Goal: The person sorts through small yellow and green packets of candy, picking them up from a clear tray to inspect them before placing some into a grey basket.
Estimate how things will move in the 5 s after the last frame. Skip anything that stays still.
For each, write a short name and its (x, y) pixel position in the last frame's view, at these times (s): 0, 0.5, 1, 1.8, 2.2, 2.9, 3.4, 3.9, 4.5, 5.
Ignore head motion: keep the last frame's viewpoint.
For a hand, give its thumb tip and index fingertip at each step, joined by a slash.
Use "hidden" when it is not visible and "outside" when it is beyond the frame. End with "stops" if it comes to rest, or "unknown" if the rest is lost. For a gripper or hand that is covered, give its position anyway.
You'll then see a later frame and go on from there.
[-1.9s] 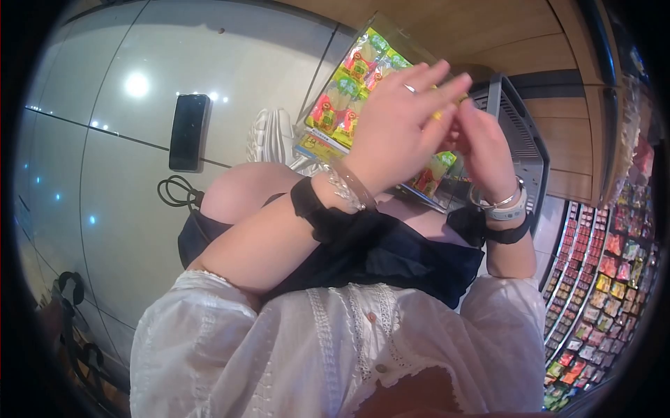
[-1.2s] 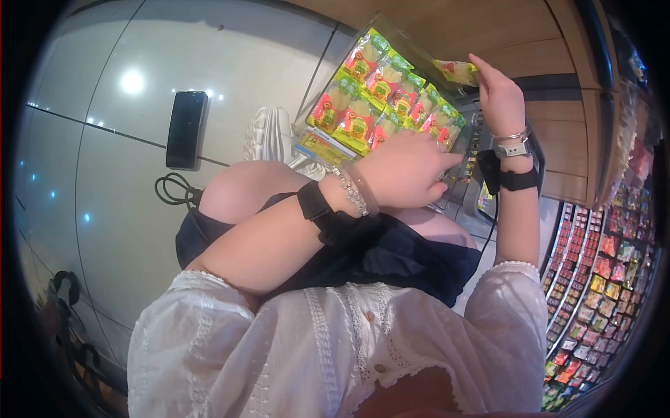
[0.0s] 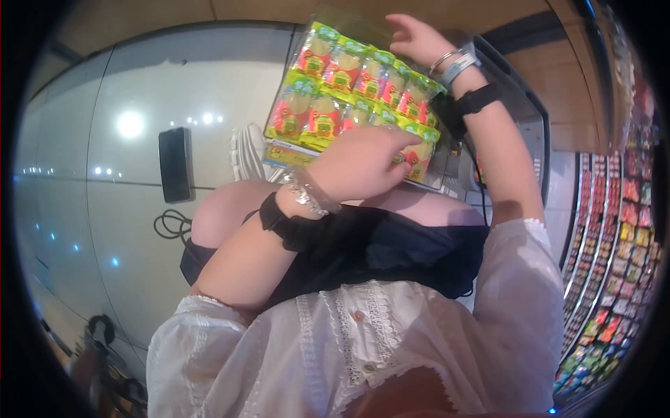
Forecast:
bunch of yellow-green candy packets: hidden hidden hidden (451, 114) (488, 136) (418, 139) (400, 109) (392, 110) (361, 84) (319, 67)
small bunch of yellow-green candy packets: hidden hidden hidden hidden hidden hidden hidden (455, 125) (493, 127) (429, 92)
left hand: (405, 166)/(416, 142) (397, 105)/(402, 86) (374, 85)/(374, 72) (378, 89)/(378, 77) (381, 97)/(387, 85) (420, 196)/(425, 96) (413, 126)/(404, 86) (407, 124)/(401, 89) (363, 80)/(367, 55) (314, 48)/(325, 29)
right hand: (395, 44)/(391, 24) (496, 154)/(492, 127) (440, 142)/(432, 133) (451, 121)/(451, 120) (490, 142)/(489, 138) (431, 188)/(431, 139) (421, 140)/(427, 101) (442, 119)/(434, 92) (524, 103)/(514, 84) (447, 71)/(435, 62)

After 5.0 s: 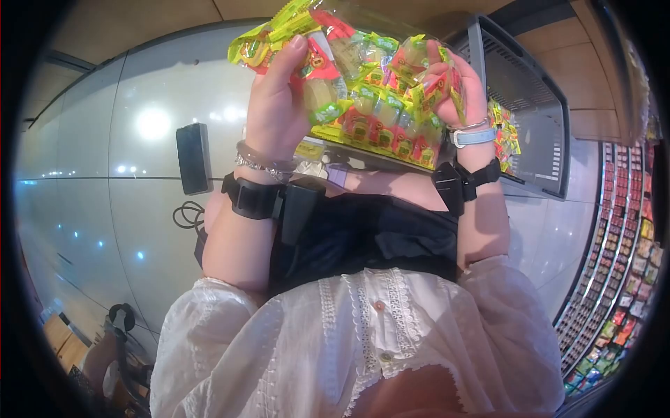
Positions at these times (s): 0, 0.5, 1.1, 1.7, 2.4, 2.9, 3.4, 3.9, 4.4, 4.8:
bunch of yellow-green candy packets: (306, 57) (279, 56) (282, 53) (362, 99) (321, 62) (318, 62) (321, 62) (319, 65) (329, 76) (320, 79)
small bunch of yellow-green candy packets: (431, 75) (405, 76) (420, 66) (439, 51) (414, 63) (421, 43) (445, 46) (439, 83) (426, 83) hidden
left hand: (296, 40)/(309, 21) (270, 35)/(285, 20) (268, 35)/(282, 16) (363, 107)/(378, 75) (315, 50)/(328, 31) (311, 49)/(325, 28) (312, 49)/(327, 30) (315, 50)/(326, 31) (336, 60)/(342, 42) (332, 62)/(338, 42)
right hand: (449, 52)/(435, 44) (411, 48)/(393, 45) (433, 35)/(423, 34) (462, 11)/(441, 10) (416, 33)/(418, 35) (437, 40)/(434, 37) (475, 48)/(466, 43) (454, 69)/(449, 64) (390, 28)/(386, 29) (406, 4)/(405, 19)

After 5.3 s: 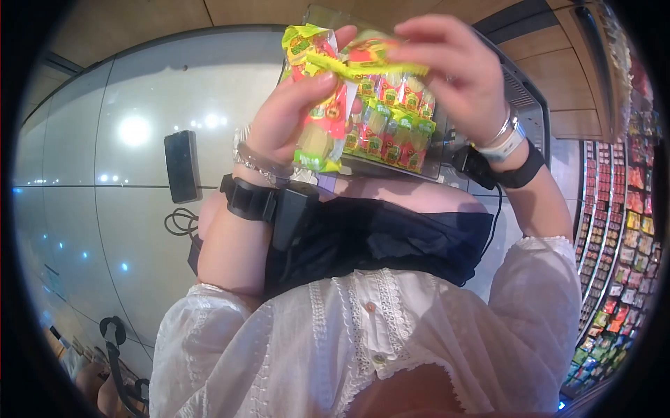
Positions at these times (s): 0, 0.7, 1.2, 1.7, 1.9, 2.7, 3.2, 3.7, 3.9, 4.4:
bunch of yellow-green candy packets: (319, 89) (377, 119) (381, 126) (361, 93) (343, 75) (299, 68) (307, 72) (301, 54) (288, 51) (274, 48)
yellow-green candy packet: (379, 54) (391, 95) (408, 104) (483, 58) (487, 58) (432, 95) (412, 92) (412, 92) hidden hidden
yellow-green candy packet: hidden hidden hidden hidden hidden hidden (320, 102) (340, 47) (329, 36) (333, 70)
left hand: (331, 72)/(355, 38) (372, 142)/(380, 119) (373, 151)/(384, 125) (366, 125)/(356, 108) (353, 102)/(350, 82) (318, 69)/(313, 44) (327, 62)/(320, 37) (345, 74)/(340, 55) (339, 69)/(332, 45) (323, 55)/(316, 34)
right hand: (422, 60)/(402, 46) (405, 83)/(403, 78) (403, 83)/(416, 78) (527, 48)/(529, 47) (511, 39)/(513, 40) (444, 79)/(433, 79) (365, 65)/(365, 59) (375, 21)/(372, 25) (377, 32)/(364, 42) (370, 78)/(366, 81)

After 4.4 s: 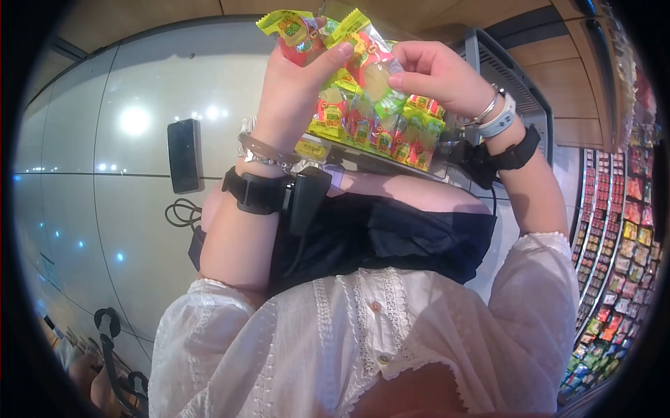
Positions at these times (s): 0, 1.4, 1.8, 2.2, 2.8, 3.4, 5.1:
bunch of yellow-green candy packets: (295, 37) (344, 59) (438, 245) (437, 224) (408, 123) (414, 83) hidden
yellow-green candy packet: (368, 63) (435, 30) (307, 112) (291, 105) (301, 101) hidden hidden
left hand: (347, 48)/(338, 27) (376, 94)/(393, 81) (412, 250)/(423, 234) (408, 235)/(415, 226) (410, 154)/(405, 135) (381, 83)/(378, 70) unknown
right hand: (393, 75)/(387, 77) (435, 19)/(445, 13) (347, 61)/(345, 54) (305, 71)/(305, 66) (408, 18)/(392, 8) (441, 92)/(433, 74) unknown

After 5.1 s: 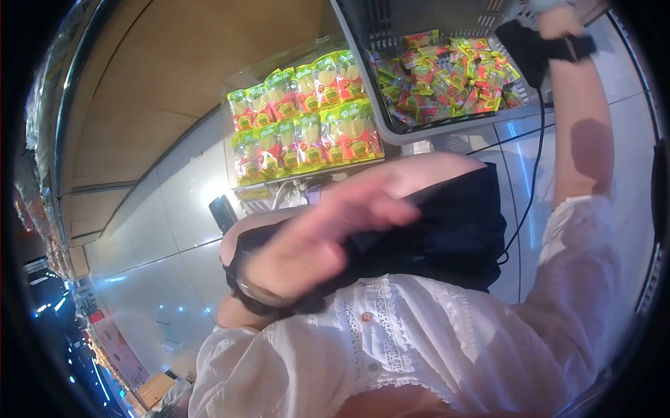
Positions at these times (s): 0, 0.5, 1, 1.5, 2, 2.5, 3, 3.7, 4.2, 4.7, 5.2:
bunch of yellow-green candy packets: hidden hidden (412, 75) (300, 53) (239, 138) (214, 144) (205, 160) (223, 136) (224, 129) (254, 133) (253, 136)
yellow-green candy packet: hidden hidden hidden hidden (248, 74) (278, 113) (288, 143) hidden hidden hidden hidden
yellow-green candy packet: hidden hidden hidden hidden hidden hidden hidden hidden (276, 117) (272, 120) (259, 138)

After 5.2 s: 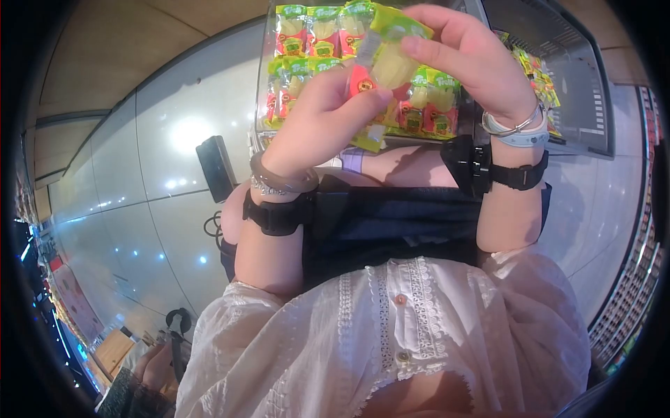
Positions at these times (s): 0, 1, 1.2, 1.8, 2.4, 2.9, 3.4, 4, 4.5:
bunch of yellow-green candy packets: (349, 65) (349, 73) (348, 84) (340, 108) (590, 45) (413, 104) (400, 90) (418, 102) (422, 102)
left hand: (382, 82)/(392, 82) (334, 73)/(323, 12) (335, 56)/(323, 14) (338, 66)/(388, 101) (324, 58)/(346, 41) (395, 87)/(397, 72) (396, 83)/(394, 81) (407, 99)/(406, 76) (409, 113)/(420, 82)
right hand: (403, 35)/(388, 16) (385, 39)/(387, 23) (407, 33)/outside (368, 66)/(357, 54) unknown

